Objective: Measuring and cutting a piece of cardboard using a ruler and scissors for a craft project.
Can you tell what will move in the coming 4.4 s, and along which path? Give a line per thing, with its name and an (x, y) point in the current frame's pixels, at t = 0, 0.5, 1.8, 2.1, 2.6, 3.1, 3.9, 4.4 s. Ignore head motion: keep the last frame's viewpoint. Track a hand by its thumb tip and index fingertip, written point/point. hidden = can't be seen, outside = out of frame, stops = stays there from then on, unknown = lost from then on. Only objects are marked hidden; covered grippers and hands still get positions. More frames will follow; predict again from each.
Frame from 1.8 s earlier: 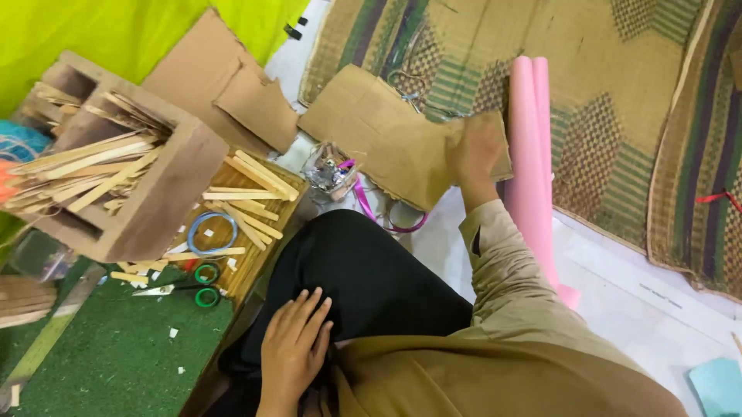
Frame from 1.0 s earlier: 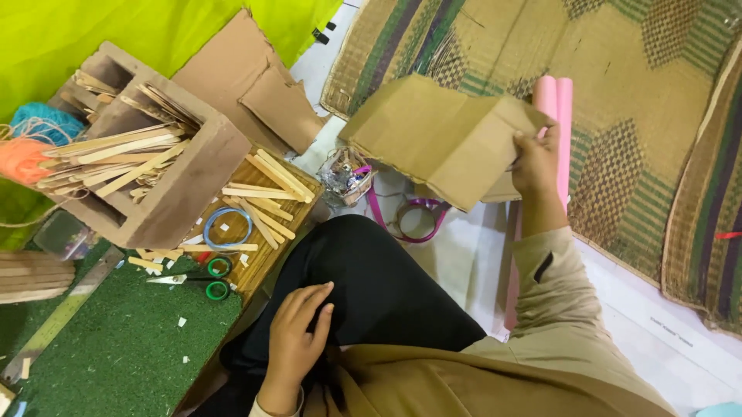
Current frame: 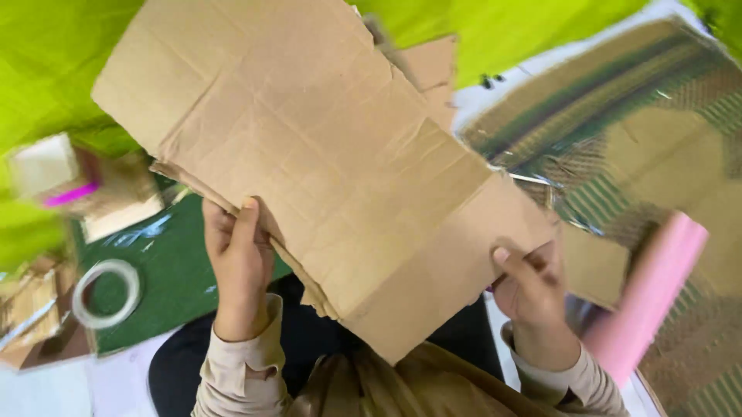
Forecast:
large cardboard sheet: (325, 162) (230, 206) (183, 267) (186, 263) (186, 270) (226, 266) (225, 288) (215, 268)
metal ruler: hidden hidden hidden hidden (281, 175) (269, 239) (241, 267) (215, 269)
left hand: (249, 210)/(225, 183) (189, 239)/(171, 217) (137, 311)/(135, 297) (140, 307)/(141, 293) (138, 309)/(138, 288) (176, 280)/(178, 263) (185, 306)/(180, 288) (167, 286)/(170, 277)
right hand: (503, 252)/(529, 204) (380, 304)/(377, 290) (248, 171)/(235, 162) (263, 170)/(253, 157) (329, 207)/(332, 199) (300, 287)/(307, 274) (276, 306)/(282, 291) (254, 310)/(256, 290)

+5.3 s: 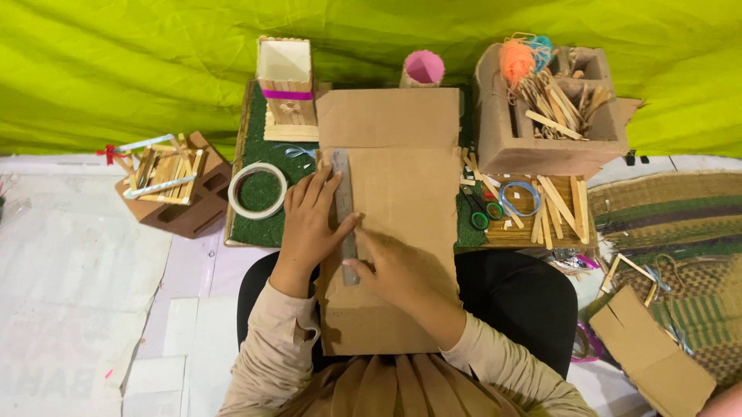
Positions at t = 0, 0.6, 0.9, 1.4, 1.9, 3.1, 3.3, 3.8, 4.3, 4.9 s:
metal ruler: (345, 218) (334, 221) (333, 220) (328, 221) stops
wooden craft stick: (554, 125) (544, 120) (551, 120) (550, 121) hidden (363, 183) (366, 183) (375, 175) stops
orange yarn ball: (516, 61) (516, 61) (516, 61) (516, 61) (516, 61) (516, 61) (516, 61) (516, 61) (521, 53) (560, 50)
left hand: (358, 214)/(340, 174) (341, 215)/(334, 179) (345, 213)/(330, 186) (336, 214)/(329, 177) (337, 214)/(331, 180) (337, 217)/(332, 184) stops
right hand: (349, 260)/(357, 228) (547, 129)/(545, 118) (552, 129)/(550, 111) (550, 123)/(549, 118) (494, 146)/(494, 141) (373, 202)/(354, 188) (374, 201)/(354, 187) (395, 154)/(388, 135) (539, 53)/(540, 44) (572, 53)/(581, 33)

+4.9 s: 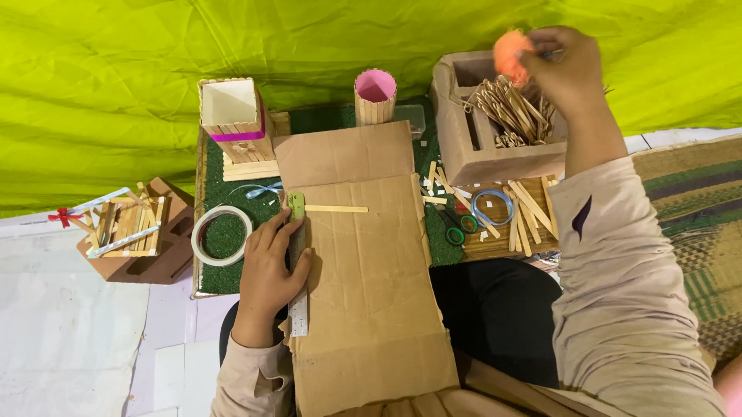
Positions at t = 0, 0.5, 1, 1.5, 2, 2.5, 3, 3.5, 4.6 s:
large cardboard sheet: (362, 264) (362, 264) (362, 264) (358, 264) (361, 287) (361, 277) (367, 255) stops
metal ruler: (298, 264) (297, 262) (297, 261) (296, 262) (297, 281) (297, 270) (301, 248) stops
wooden craft stick: (336, 208) (336, 208) (333, 226) (340, 231) (342, 237) (341, 230) (343, 223) (336, 217) (326, 191)
orange yarn ball: (514, 56) (496, 69) stops
left hand: (307, 254)/(299, 221) (305, 253)/(300, 224) (302, 254)/(297, 222) (305, 257)/(311, 225) (312, 250)/(318, 239) (311, 238)/(316, 231) (315, 230)/(315, 216) (304, 231)/(312, 213) (297, 233)/(294, 206)
right hand: (525, 59)/(531, 38) (376, 223)/(371, 216) (364, 236)/(357, 234) (396, 186)/(416, 154) (415, 202)/(410, 204) (417, 190)/(410, 184) (387, 191)/(427, 164) (367, 226)/(364, 223) (357, 191)/(352, 191)

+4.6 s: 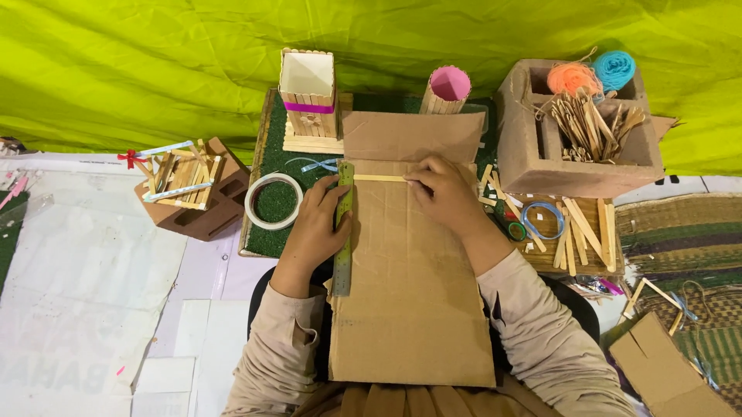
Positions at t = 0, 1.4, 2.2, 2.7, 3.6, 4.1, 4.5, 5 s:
metal ruler: (344, 228) (339, 231) (337, 233) (337, 233) (338, 233) (338, 233) (337, 233) (336, 266)
left hand: (347, 214)/(348, 187) (341, 212)/(347, 187) (343, 215)/(344, 186) (343, 212)/(347, 187) (342, 215)/(351, 189) (341, 216)/(351, 190) (340, 215)/(350, 188) (368, 203)/(358, 172)
right hand: (411, 183)/(407, 181) (408, 176)/(402, 169) (410, 178)/(403, 171) (412, 176)/(403, 169) (414, 176)/(410, 159) (405, 175)/(402, 169) stops

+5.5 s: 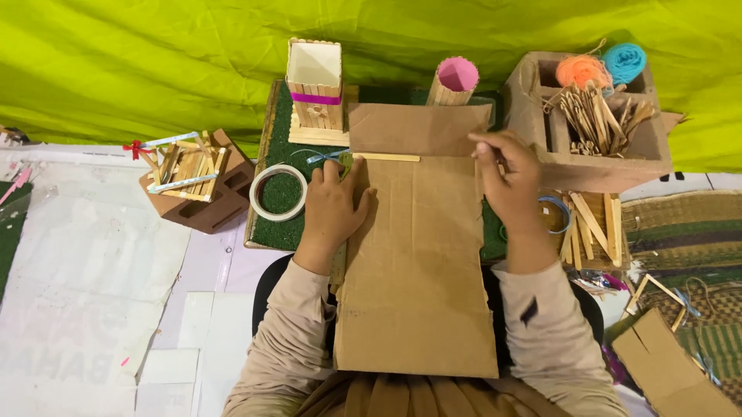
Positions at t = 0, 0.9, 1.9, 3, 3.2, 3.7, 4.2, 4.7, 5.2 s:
metal ruler: (339, 253) (338, 232) (338, 230) (331, 215) (330, 215) (330, 216) (311, 217) (294, 237) (293, 231)
wooden craft stick: (388, 156) (386, 150) (388, 154) (385, 155) (385, 155) (385, 155) (385, 155) (374, 154) (370, 152)
left hand: (371, 190)/(361, 158) (368, 186)/(358, 155) (371, 190)/(360, 155) (343, 183)/(330, 146) (336, 177)/(330, 153) (332, 175)/(328, 158) (307, 173)/(301, 154) (286, 195)/(281, 181) (287, 192)/(286, 178)
right hand: (483, 141)/(468, 133) (497, 232)/(496, 219) (476, 243)/(469, 236) (502, 230)/(501, 216) (502, 230)/(501, 216) (504, 228)/(504, 213) (508, 225)/(508, 211) (405, 166)/(402, 156) (400, 174)/(395, 159)

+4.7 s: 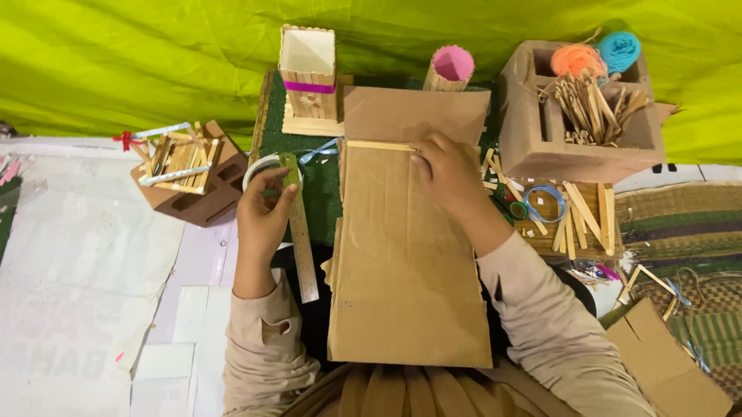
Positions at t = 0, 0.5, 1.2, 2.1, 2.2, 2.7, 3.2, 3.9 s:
metal ruler: (299, 228) (298, 222) (353, 199) (399, 202) (397, 204) (399, 208) (397, 209) (405, 208)
green-handled scissors: (509, 205) (509, 205) (509, 205) (509, 205) (509, 205) (507, 207) (505, 210) (532, 217)
left hand: (292, 186)/(287, 172) (293, 183)/(291, 169) (373, 158)/(380, 141) (408, 179)/(409, 148) (404, 181)/(404, 152) (413, 176)/(410, 157) (398, 203)/(415, 150) (419, 206)/(419, 158)
right hand: (412, 158)/(410, 148) (407, 167)/(402, 151) (409, 169)/(405, 156) (432, 154)/(426, 133) (432, 153)/(426, 132) (462, 167)/(464, 156) (495, 227)/(500, 200) (533, 232)/(522, 202)

